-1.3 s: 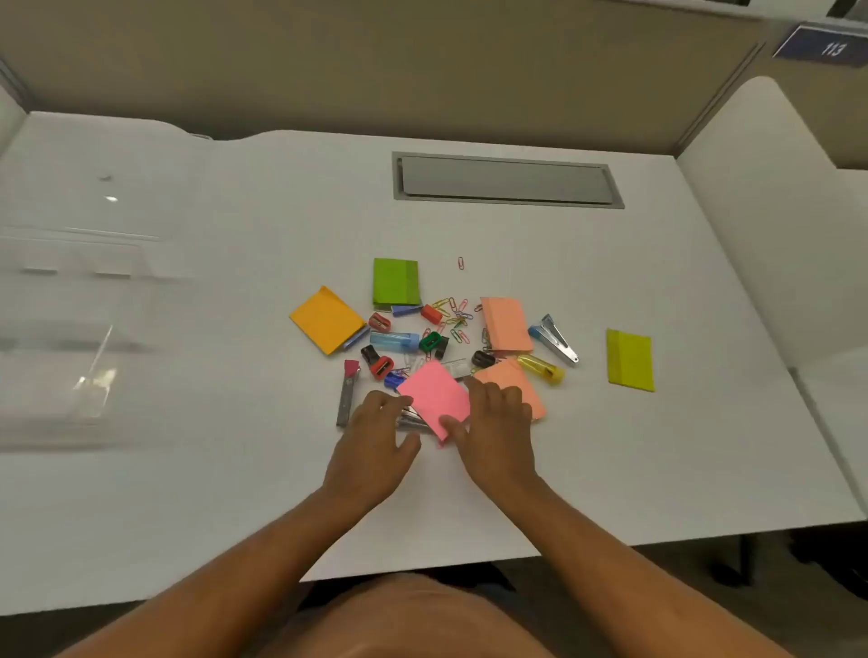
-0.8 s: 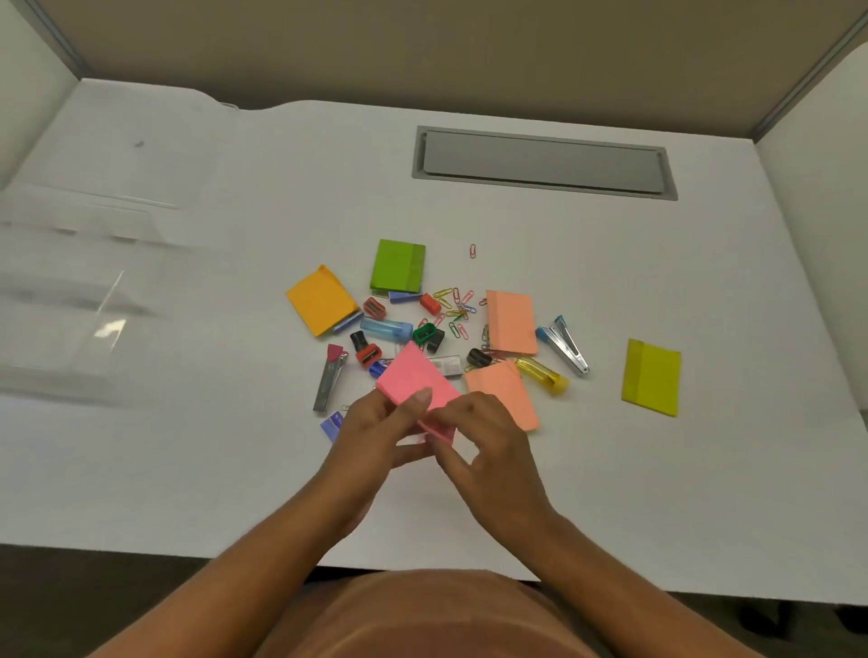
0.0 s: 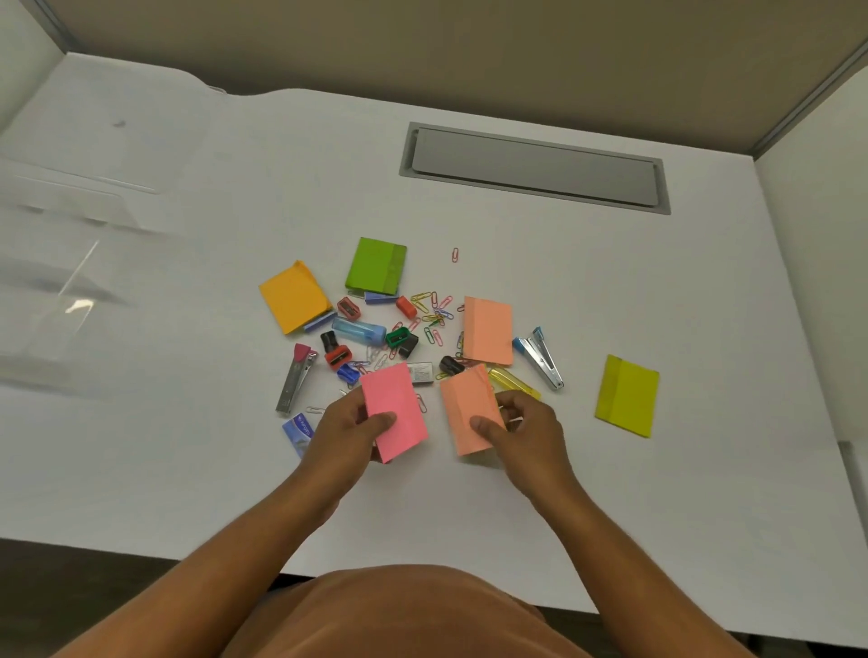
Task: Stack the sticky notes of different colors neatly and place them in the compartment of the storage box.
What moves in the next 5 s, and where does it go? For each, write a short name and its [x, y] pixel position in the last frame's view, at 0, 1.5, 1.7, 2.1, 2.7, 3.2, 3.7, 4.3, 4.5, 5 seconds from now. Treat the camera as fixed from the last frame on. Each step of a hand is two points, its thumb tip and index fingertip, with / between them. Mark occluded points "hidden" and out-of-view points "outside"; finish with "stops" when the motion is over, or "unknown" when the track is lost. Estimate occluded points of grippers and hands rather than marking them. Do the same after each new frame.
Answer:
peach and yellow sticky note pad: [472, 410] [450, 399] [461, 396] hidden hidden hidden hidden hidden hidden hidden
yellow-green and orange sticky note pad: [627, 395] [633, 378] [532, 373] [442, 372] [411, 383] [403, 381] hidden hidden hidden hidden
peach sticky note pad: [488, 331] [488, 331] [488, 331] [488, 331] [470, 311] [452, 337] [339, 371] [239, 343] [237, 332] hidden
green sticky note pad: [376, 266] [376, 266] [376, 266] [376, 266] [376, 266] [376, 266] [376, 266] [378, 255] [337, 242] [218, 303]
left hand: [387, 408]/[378, 379] [447, 393]/[449, 376] [452, 387]/[461, 374] [444, 370]/[459, 364] [406, 372]/[390, 360] [398, 357]/[402, 354] [340, 370]/[323, 346] [229, 337]/[231, 325] [227, 327]/[236, 309] [204, 308]/[228, 301]
right hand: [473, 415]/[491, 399] [624, 384]/[642, 371] [534, 380]/[541, 356] [427, 407]/[432, 379] [464, 329]/[479, 314] [474, 338]/[477, 317] [386, 319]/[392, 302] [380, 258]/[408, 242] [344, 252]/[345, 228] [195, 332]/[203, 321]

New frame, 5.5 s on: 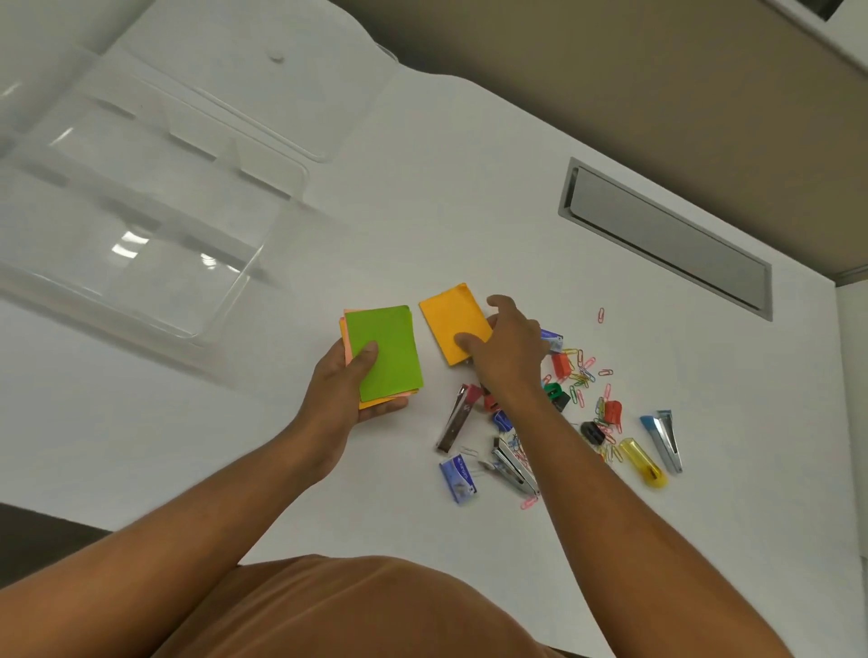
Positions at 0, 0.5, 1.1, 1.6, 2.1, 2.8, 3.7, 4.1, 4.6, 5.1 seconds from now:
pink sticky note pad: hidden hidden hidden hidden [342, 387] [276, 336] [184, 196] [124, 125] [85, 88] [90, 118]
green sticky note pad: [384, 353] [392, 376] [505, 470] hidden hidden hidden hidden hidden hidden hidden
orange sticky note pad: [454, 323] [461, 374] [473, 432] [479, 449] [370, 405] [301, 348] hidden hidden hidden hidden
left hand: [373, 342]/[382, 330] [393, 357]/[406, 348] [487, 440]/[485, 417] [503, 436]/[506, 419] [371, 367]/[397, 367] [283, 326]/[339, 314] [198, 215]/[210, 191] [93, 119]/[120, 88] [22, 75]/[32, 35] [26, 112]/[24, 63]
right hand: [459, 332]/[490, 301] [475, 352]/[469, 320] [479, 432]/[494, 353] [448, 532]/[486, 390] [324, 494]/[369, 348] [246, 408]/[298, 282] [114, 268]/[192, 149] [135, 123]/[154, 107] [96, 91]/[110, 61] [93, 103]/[122, 98]

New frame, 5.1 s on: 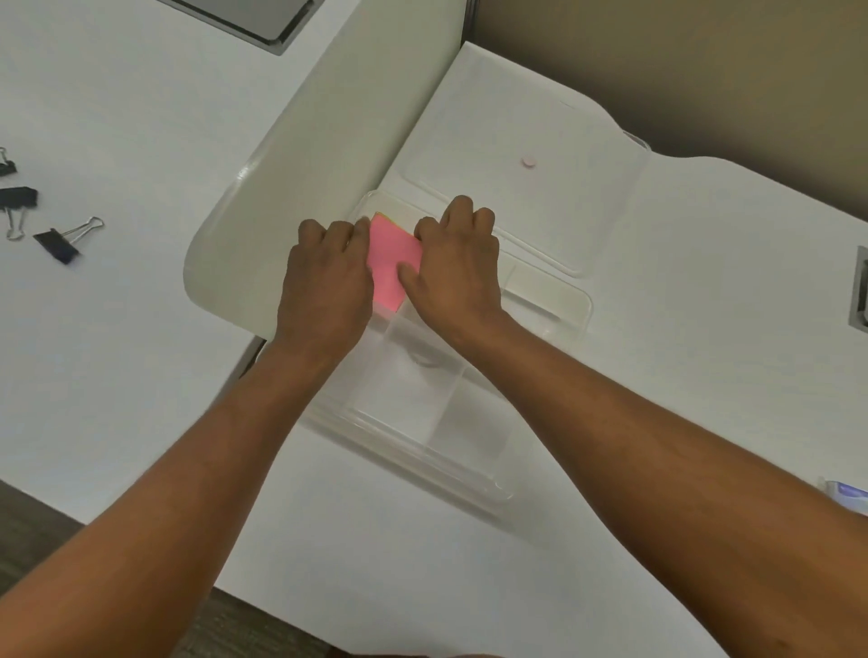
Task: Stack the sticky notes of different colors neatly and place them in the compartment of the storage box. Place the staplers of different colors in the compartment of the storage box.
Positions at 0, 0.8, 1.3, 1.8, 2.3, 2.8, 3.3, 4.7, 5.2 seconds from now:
pink-tipped stapler: [779, 608] [779, 608] [779, 608] [755, 586] outside [650, 570] [320, 333] hidden [315, 345]
white-tipped metal stapler: outside outside outside outside outside [715, 597] [393, 407] hidden hidden
left hand: [351, 267]/[351, 221] [578, 439]/[600, 406] [748, 653]/[747, 592] [754, 608]/[739, 562] outside/[810, 627] [680, 574]/[650, 507] [316, 352]/[322, 343] [301, 349]/[311, 317] [471, 395]/[475, 368]
right hand: [409, 257]/[425, 245] [611, 465]/[621, 422] outside/[826, 650] outside/[845, 644] outside [749, 594]/[744, 574] [401, 397]/[413, 358] [333, 378]/[365, 396] [509, 431]/[509, 381]

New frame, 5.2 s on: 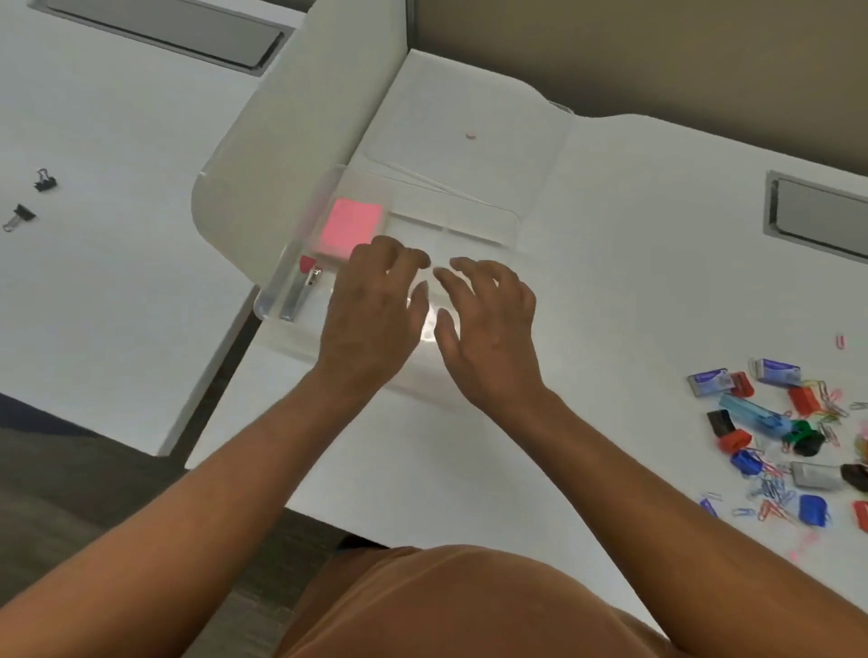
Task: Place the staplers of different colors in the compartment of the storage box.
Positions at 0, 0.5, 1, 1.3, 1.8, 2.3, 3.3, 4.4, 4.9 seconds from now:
blue-tipped stapler: outside outside outside outside outside [655, 412] [322, 273] [319, 292] [319, 292]
left hand: [415, 284]/[416, 262] [747, 476]/[770, 431] [867, 538]/outside outside outside [668, 425]/[678, 400] [313, 289]/[312, 286] [573, 437]/[587, 407] [698, 559]/[726, 511]
right hand: [450, 310]/[447, 275] [762, 471]/[795, 433] outside outside outside [706, 397]/[690, 389] [343, 262]/[339, 260] [598, 442]/[593, 418] [778, 554]/[773, 524]

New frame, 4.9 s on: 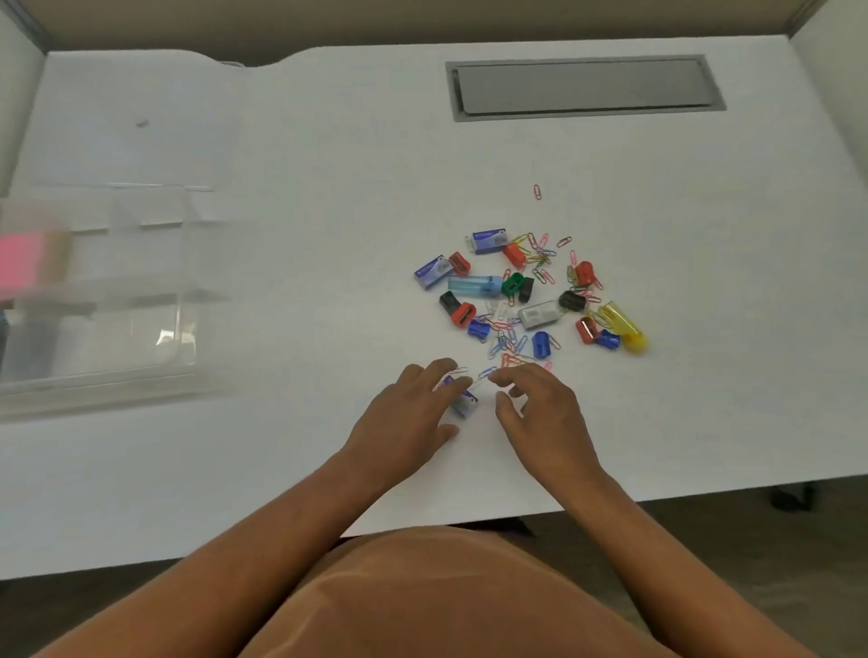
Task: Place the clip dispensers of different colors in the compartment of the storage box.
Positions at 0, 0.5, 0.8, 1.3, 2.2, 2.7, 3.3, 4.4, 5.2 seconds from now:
eraser in blue sleeve: [461, 397] [462, 362] [479, 335] [495, 328] [410, 306] [338, 333] [97, 346] hidden hidden
eraser with barcode sleeve: [540, 315] [537, 317] [529, 319] [500, 331] [419, 306] [355, 328] [150, 341] hidden hidden
eraser in blue sleeve: [488, 240] [488, 240] [488, 240] [488, 240] [469, 227] [423, 272] [193, 292] hidden hidden
eraser in blue sleeve: [434, 271] [434, 271] [434, 271] [434, 271] [434, 271] [342, 286] [186, 311] hidden hidden
left hand: [456, 429]/[465, 378] [475, 372]/[471, 342] [487, 341]/[483, 325] [507, 321]/[506, 318] [416, 292]/[413, 294] [335, 320]/[339, 315] [107, 344]/[92, 324] [40, 255]/[28, 216] [429, 372]/[435, 332]
right hand: [497, 395]/[488, 372] [542, 332]/[542, 307] [522, 324]/[533, 293] [501, 336]/[503, 311] [477, 232]/[465, 217] [435, 284]/[409, 266] [173, 307]/[175, 271] [43, 210]/[61, 195] [459, 353]/[457, 327]

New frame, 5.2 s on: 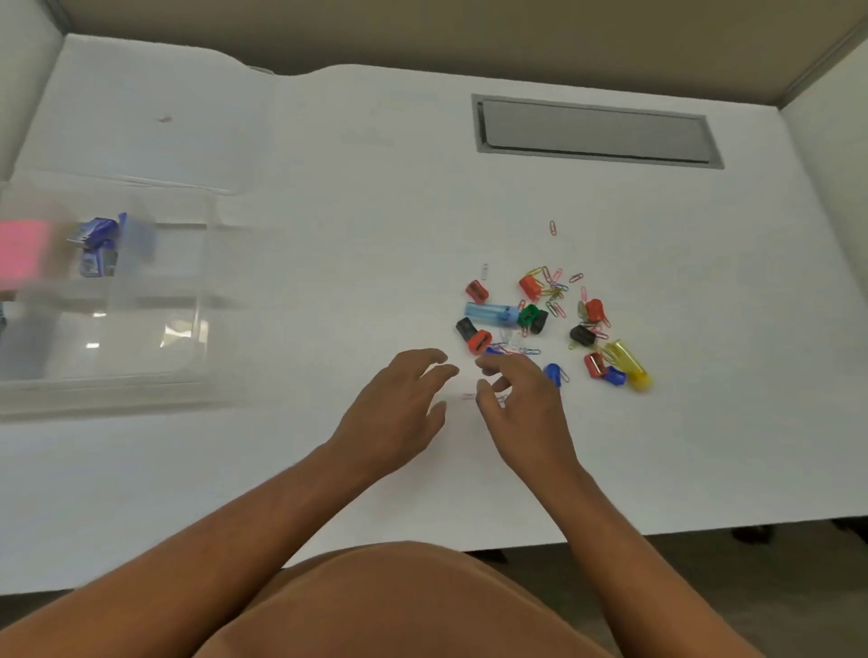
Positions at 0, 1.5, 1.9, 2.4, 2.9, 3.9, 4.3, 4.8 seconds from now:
blue pencil sharpener: [552, 373] [518, 379] [521, 382] [507, 382] [502, 386] [439, 388] [287, 362] [52, 337]
blue pencil sharpener: [614, 376] [606, 395] [549, 396] [525, 399] hidden hidden hidden hidden
black pencil sharpener: [582, 335] [582, 335] [582, 335] [582, 335] [582, 335] [444, 343] [368, 347] [48, 315]
left hand: [449, 398]/[458, 359] [553, 384]/[540, 364] [557, 381]/[546, 371] [530, 387]/[532, 374] [530, 395]/[523, 376] [459, 401]/[456, 383] [285, 370]/[281, 354] [53, 341]/[33, 325]
right hand: [480, 381]/[478, 355] [595, 393]/[602, 362] [559, 377]/[551, 376] [598, 371]/[583, 352] [606, 373]/[599, 347] [576, 336]/[566, 323] [376, 347]/[363, 329] [43, 328]/[41, 310]

